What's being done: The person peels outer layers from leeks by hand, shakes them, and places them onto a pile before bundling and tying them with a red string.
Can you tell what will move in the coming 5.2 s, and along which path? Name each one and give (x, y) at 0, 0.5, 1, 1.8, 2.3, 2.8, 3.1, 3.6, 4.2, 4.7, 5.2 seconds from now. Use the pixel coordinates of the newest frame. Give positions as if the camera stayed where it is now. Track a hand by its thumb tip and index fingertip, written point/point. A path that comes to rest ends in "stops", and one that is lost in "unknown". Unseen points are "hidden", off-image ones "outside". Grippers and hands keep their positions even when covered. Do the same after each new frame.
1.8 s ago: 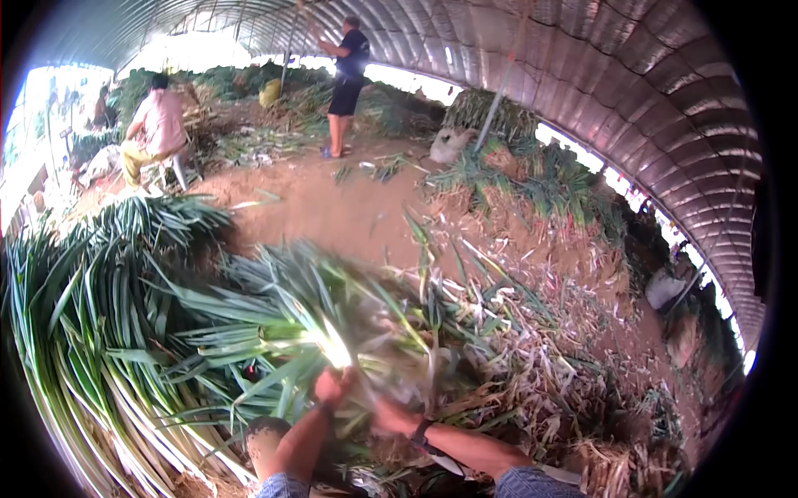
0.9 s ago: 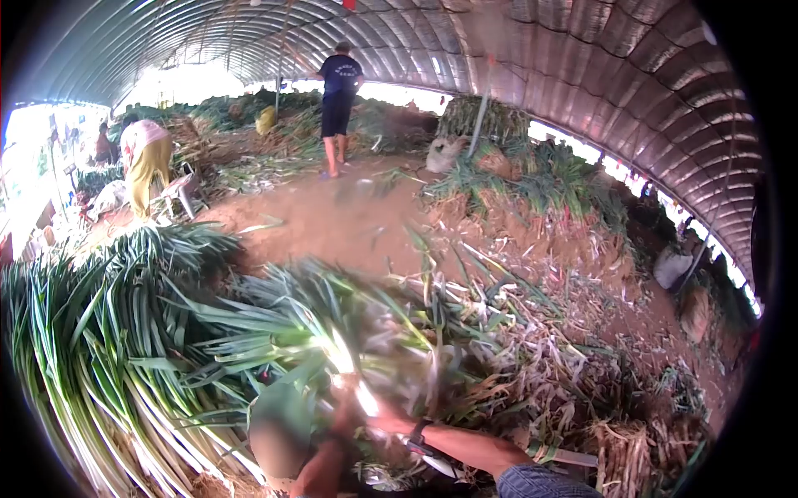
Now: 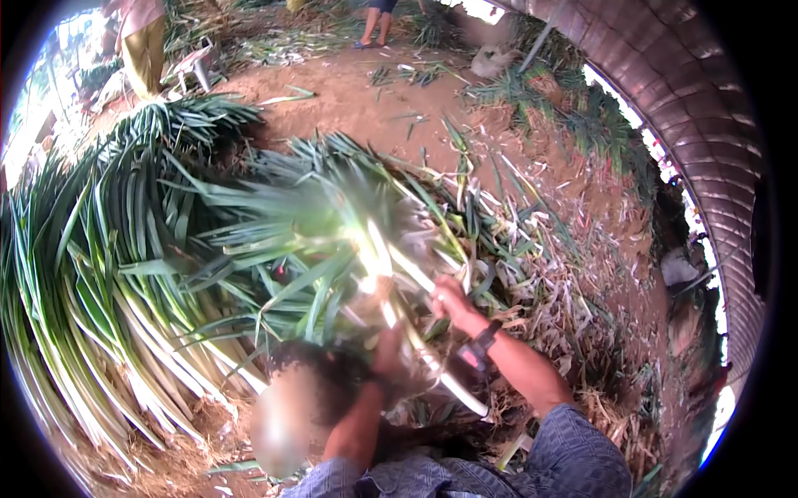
bunch of leeks: (374, 255) (371, 245) (404, 269) (442, 292) (432, 277) (420, 282) (444, 272) (432, 274) (435, 285) (425, 276) (447, 293)
left hand: (403, 333)/(403, 329) (413, 330)/(416, 325) (411, 334)/(410, 328) (430, 337)/(428, 339) (404, 354)/(402, 351) (417, 339)/(420, 341) (405, 349)/(406, 350) (407, 333)/(413, 339) (410, 301)/(396, 279) (504, 238)/(505, 225) (433, 269)/(417, 258)
right hand: (431, 292)/(431, 285) (379, 268)/(382, 259) (459, 327)/(452, 311) (468, 364)/(466, 350) (481, 323)/(471, 321) (444, 349)/(442, 347) (479, 337)/(465, 334) (455, 339)/(442, 344) (442, 351)/(429, 352) (433, 356)/(424, 354) (446, 358)/(435, 355)

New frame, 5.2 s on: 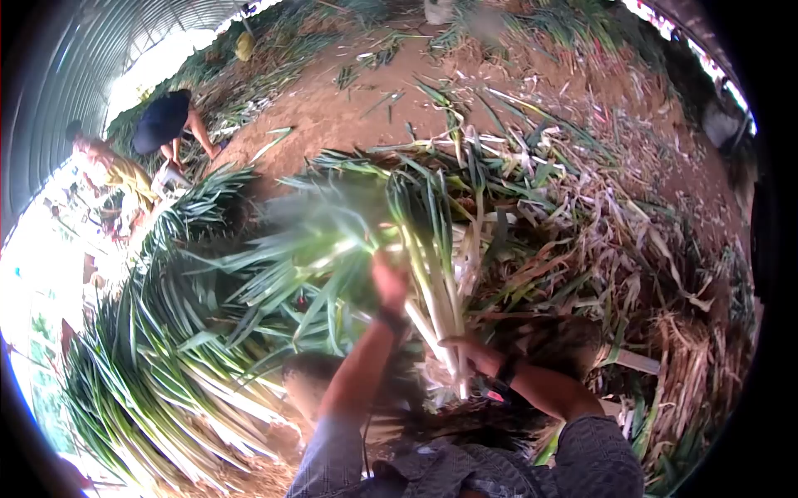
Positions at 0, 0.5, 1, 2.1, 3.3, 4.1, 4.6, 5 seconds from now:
bunch of leeks: (426, 274) (420, 277) (415, 272) (407, 278) (416, 278) (419, 278) (422, 282) (421, 284)
left hand: (405, 255)/(389, 250) (415, 308)/(433, 312) (435, 320)/(448, 318) (420, 306)/(436, 304) (413, 308)/(429, 306) (438, 312)/(450, 304) (438, 314)/(444, 310) (420, 307)/(440, 297)
right hand: (439, 342)/(434, 339) (438, 372)/(428, 371) (440, 287)/(448, 290) (521, 247)/(509, 229) (598, 252)/(602, 238) (425, 286)/(433, 297) (422, 140)/(415, 134) (427, 336)/(438, 316)

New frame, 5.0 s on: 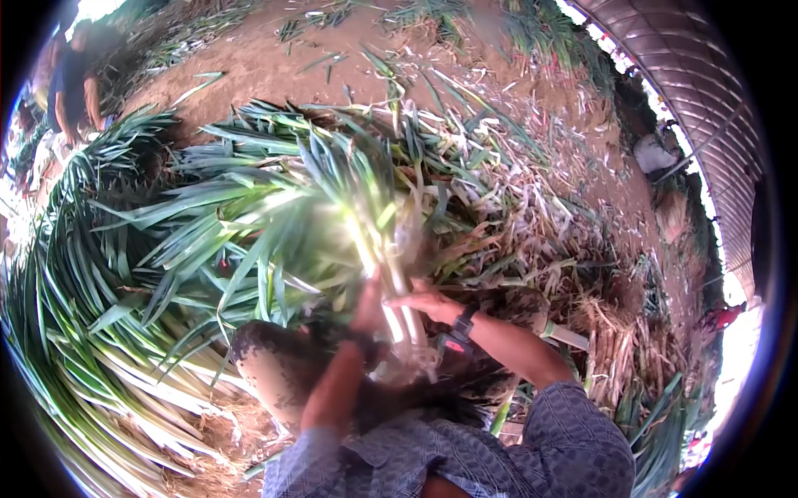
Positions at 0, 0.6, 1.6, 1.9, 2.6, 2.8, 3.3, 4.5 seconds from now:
bunch of leeks: (375, 249) (376, 241) (390, 246) (413, 237) (426, 227) (394, 223) (312, 216) (324, 237)
left hand: (375, 273)/(393, 264) (357, 266)/(399, 258) (378, 299)/(373, 285) (407, 345)/(408, 350) (368, 258)/(367, 260) (380, 220)/(402, 222) (286, 192)/(323, 180) (322, 206)/(322, 203)
right hand: (386, 305)/(390, 284) (400, 292)/(402, 278) (404, 289)/(395, 291) (418, 260)/(403, 263) (436, 271)/(419, 267) (421, 307)/(405, 274) (357, 264)/(336, 251) (413, 297)/(436, 296)

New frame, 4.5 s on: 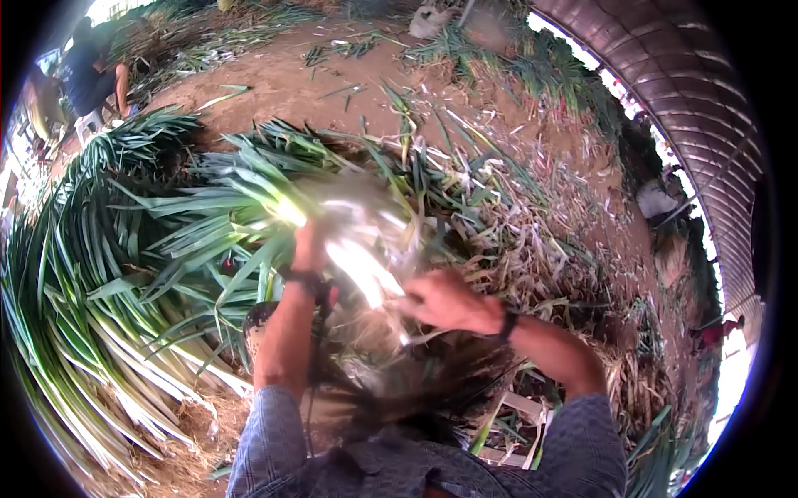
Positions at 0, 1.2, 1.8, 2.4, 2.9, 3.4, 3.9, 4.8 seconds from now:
bunch of leeks: (327, 243) (345, 242) (333, 260) (339, 285) (327, 292) (325, 292) (321, 273) (310, 296)
left hand: (328, 217)/(328, 215) (338, 218)/(338, 217) (347, 268)/(357, 269) (357, 307)/(353, 308) (316, 310)/(336, 310) (322, 313)/(334, 308) (330, 309)/(345, 309) (315, 348)/(315, 326)
right hand: (400, 302)/(421, 304) (398, 322)/(409, 324) (367, 312)/(374, 285) (358, 355)/(354, 334) (380, 363)/(377, 362) (336, 281)/(336, 269) (400, 340)/(376, 342) (325, 298)/(317, 300)

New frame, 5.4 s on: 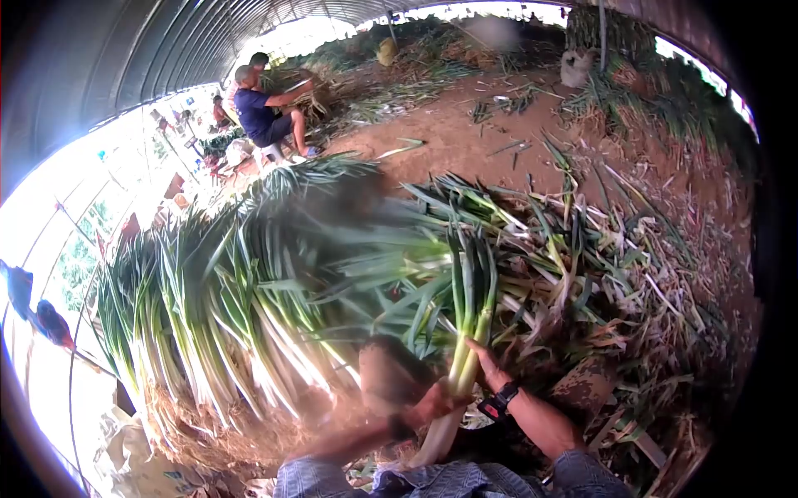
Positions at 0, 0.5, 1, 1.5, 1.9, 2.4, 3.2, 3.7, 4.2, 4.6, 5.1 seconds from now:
bunch of leeks: (469, 342) (367, 274) (221, 321) (227, 311) hidden hidden hidden hidden hidden hidden hidden
leek: hidden hidden hidden hidden hidden (515, 238) (515, 238) (498, 217) (516, 210) (506, 216) (492, 249)
left hand: (471, 398)/(468, 387) (380, 390)/(384, 346) (240, 353)/(223, 352) (252, 334)/(231, 327) (450, 252)/(457, 252) (484, 253)/(491, 259) (508, 258)/(512, 270) (517, 262)/(521, 273) (527, 262)/(533, 267) (509, 262)/(511, 263) (473, 231)/(476, 232)
right hand: (468, 339)/(459, 346) (359, 313)/(362, 269) (428, 330)/(437, 305) (539, 295)/(541, 292) (522, 318)/(522, 315) (586, 359)/(586, 351) (551, 259)/(563, 236) (541, 274)/(548, 272) (543, 292)/(547, 276) (550, 315)/(559, 305) (695, 333)/(701, 309)

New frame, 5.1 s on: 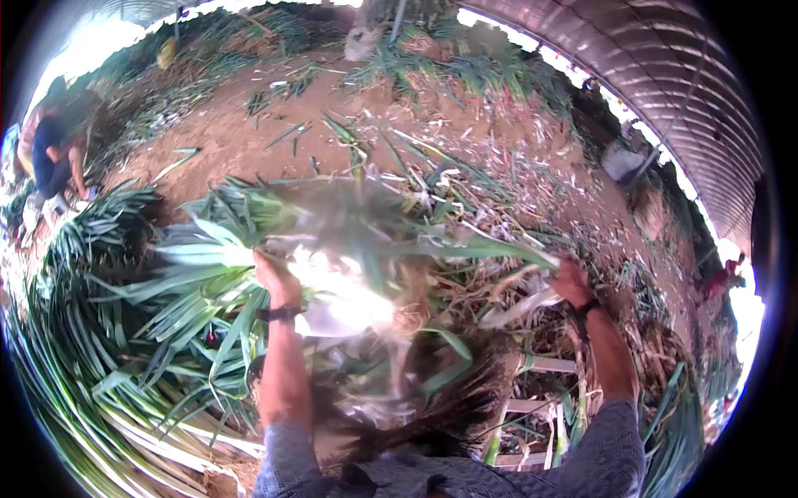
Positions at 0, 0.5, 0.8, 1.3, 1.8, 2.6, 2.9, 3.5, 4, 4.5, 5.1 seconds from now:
leek: (293, 271) (273, 295) (271, 304) (278, 280) (294, 291) (274, 316) (234, 312) (245, 287) (238, 239) (270, 273) (263, 327)
small bunch of leeks: hidden hidden hidden hidden hidden hidden hidden (288, 276) (263, 290) (278, 292) (329, 297)
left hand: (265, 248)/(269, 247) (263, 259)/(270, 267) (283, 287)/(286, 281) (280, 269)/(286, 283) (303, 309)/(302, 319) (276, 311)/(288, 312) (214, 281)/(218, 283) (260, 296)/(263, 300) (260, 270)/(266, 276) (276, 285)/(282, 291) (290, 310)/(294, 314)
right hand: (551, 269)/(551, 247) (338, 354)/(331, 326) (323, 370)/(319, 366) (471, 300)/(474, 303) (382, 325)/(387, 308) (344, 378)/(340, 381) (406, 433)/(398, 433) (340, 255)/(336, 250) (313, 319)/(301, 312) (313, 295)/(314, 289) (408, 296)/(418, 301)

